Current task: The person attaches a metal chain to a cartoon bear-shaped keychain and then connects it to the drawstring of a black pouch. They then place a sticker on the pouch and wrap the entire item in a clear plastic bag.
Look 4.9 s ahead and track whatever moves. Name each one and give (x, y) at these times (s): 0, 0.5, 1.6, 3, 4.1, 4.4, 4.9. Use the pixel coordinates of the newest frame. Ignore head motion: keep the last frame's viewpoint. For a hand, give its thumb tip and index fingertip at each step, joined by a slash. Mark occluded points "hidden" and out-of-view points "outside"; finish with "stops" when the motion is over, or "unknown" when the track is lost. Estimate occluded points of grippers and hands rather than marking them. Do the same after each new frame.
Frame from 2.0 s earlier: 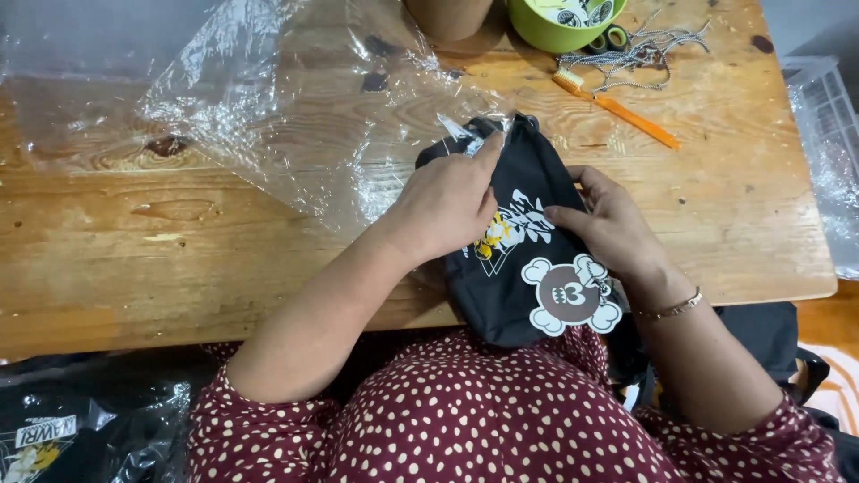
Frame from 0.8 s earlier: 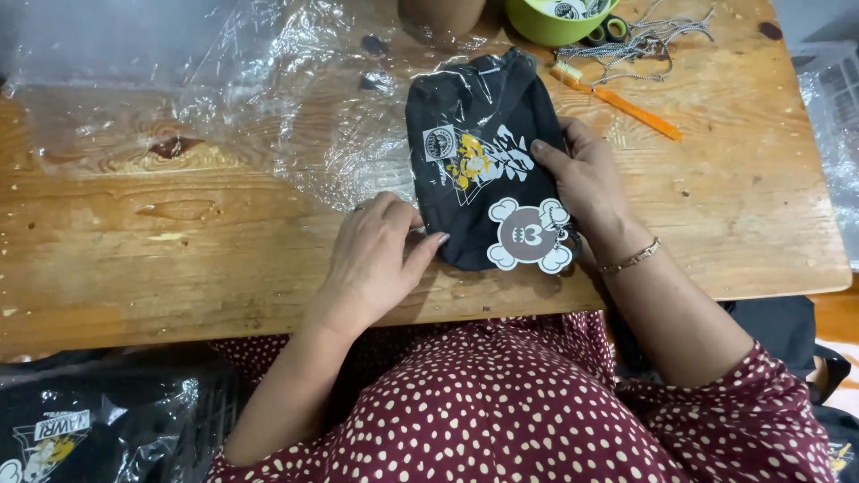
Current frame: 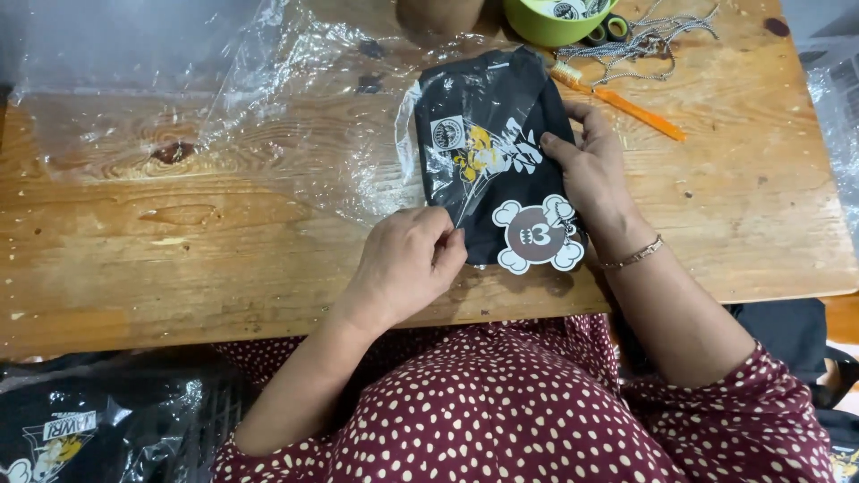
black pouch with bear keychain: (494, 158) (491, 153) (483, 147) (435, 131) (404, 116) (405, 117) (377, 119)
clear plastic bag: (369, 127) (356, 123) (361, 123) (361, 115) (343, 107) (347, 112) (328, 120)
left hand: (460, 236)/(446, 251) (457, 230)/(443, 245) (464, 236)/(447, 258) (441, 228)/(428, 241) (446, 233)/(426, 241) (443, 149)/(410, 94) (471, 160)/(430, 82)
right hand: (534, 141)/(549, 107) (565, 152)/(577, 114) (501, 245)/(495, 206) (479, 249)/(473, 203) (447, 190)/(455, 166) (482, 138)/(471, 133) (455, 137)/(450, 122)

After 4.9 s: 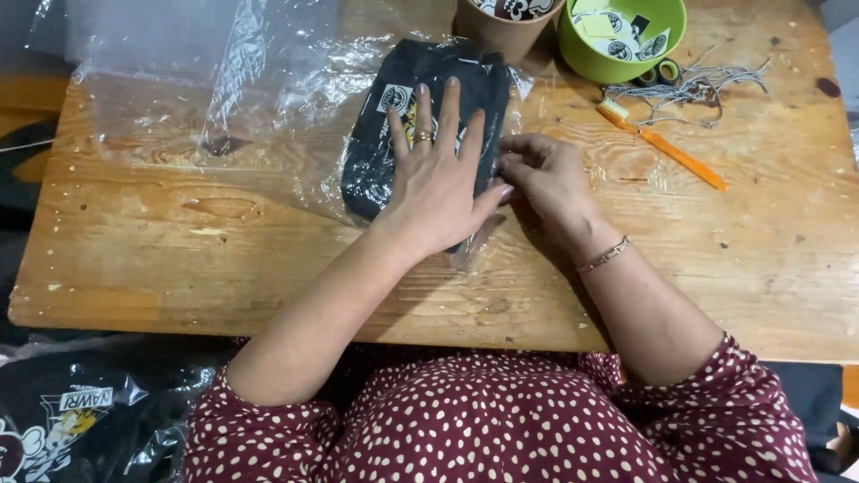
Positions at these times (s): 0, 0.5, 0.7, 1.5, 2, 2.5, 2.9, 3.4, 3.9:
black pouch with bear keychain: (424, 138) (423, 135) (420, 137) (396, 117) (373, 108) (377, 106) (371, 103) (352, 86) (354, 87)
clear plastic bag: (376, 134) (397, 135) (395, 136) (409, 122) (415, 130) stops
left hand: (512, 189)/(481, 108) (476, 168)/(478, 93) (476, 188)/(471, 104) (449, 116)/(453, 106) (429, 116)/(435, 108) (488, 144)/(486, 127) (475, 91)/(459, 78) (528, 156)/(511, 114) (481, 115)/(477, 71)
right hand: (497, 164)/(493, 148) (499, 143)/(508, 134) (496, 157)/(502, 144) (508, 184)/(512, 169) (524, 213)/(527, 202) (489, 213)/(478, 205) (442, 202)/(441, 190) (430, 204)/(432, 196) (431, 212)/(438, 207)

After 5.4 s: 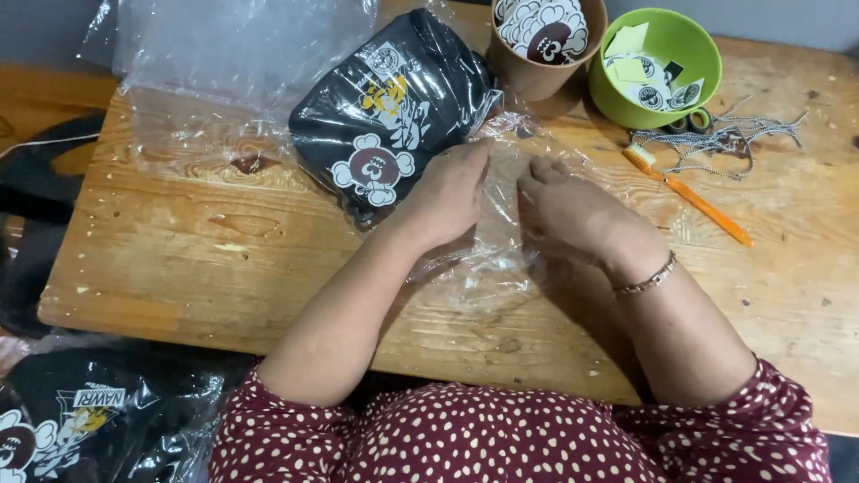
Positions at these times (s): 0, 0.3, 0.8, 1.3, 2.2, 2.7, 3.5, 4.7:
black pouch with bear keychain: (388, 114) (384, 116) (386, 158) (401, 228) (403, 219) stops
clear plastic bag: (454, 164) (457, 170) (460, 185) (472, 228) (484, 222) (481, 220) (482, 221) (489, 224)
left hand: (481, 182)/(492, 143) (461, 133)/(478, 111) (471, 205)/(468, 174) (519, 162)/(475, 122) (589, 204)/(569, 142) (570, 220)/(550, 165) (574, 219)/(554, 159) (535, 224)/(528, 206)
right hand: (537, 232)/(514, 178) (431, 287)/(437, 223) (512, 343)/(503, 304) (559, 323)/(554, 271) (606, 302)/(635, 308) (608, 297)/(596, 270) (638, 315)/(645, 280) (610, 287)/(650, 249)

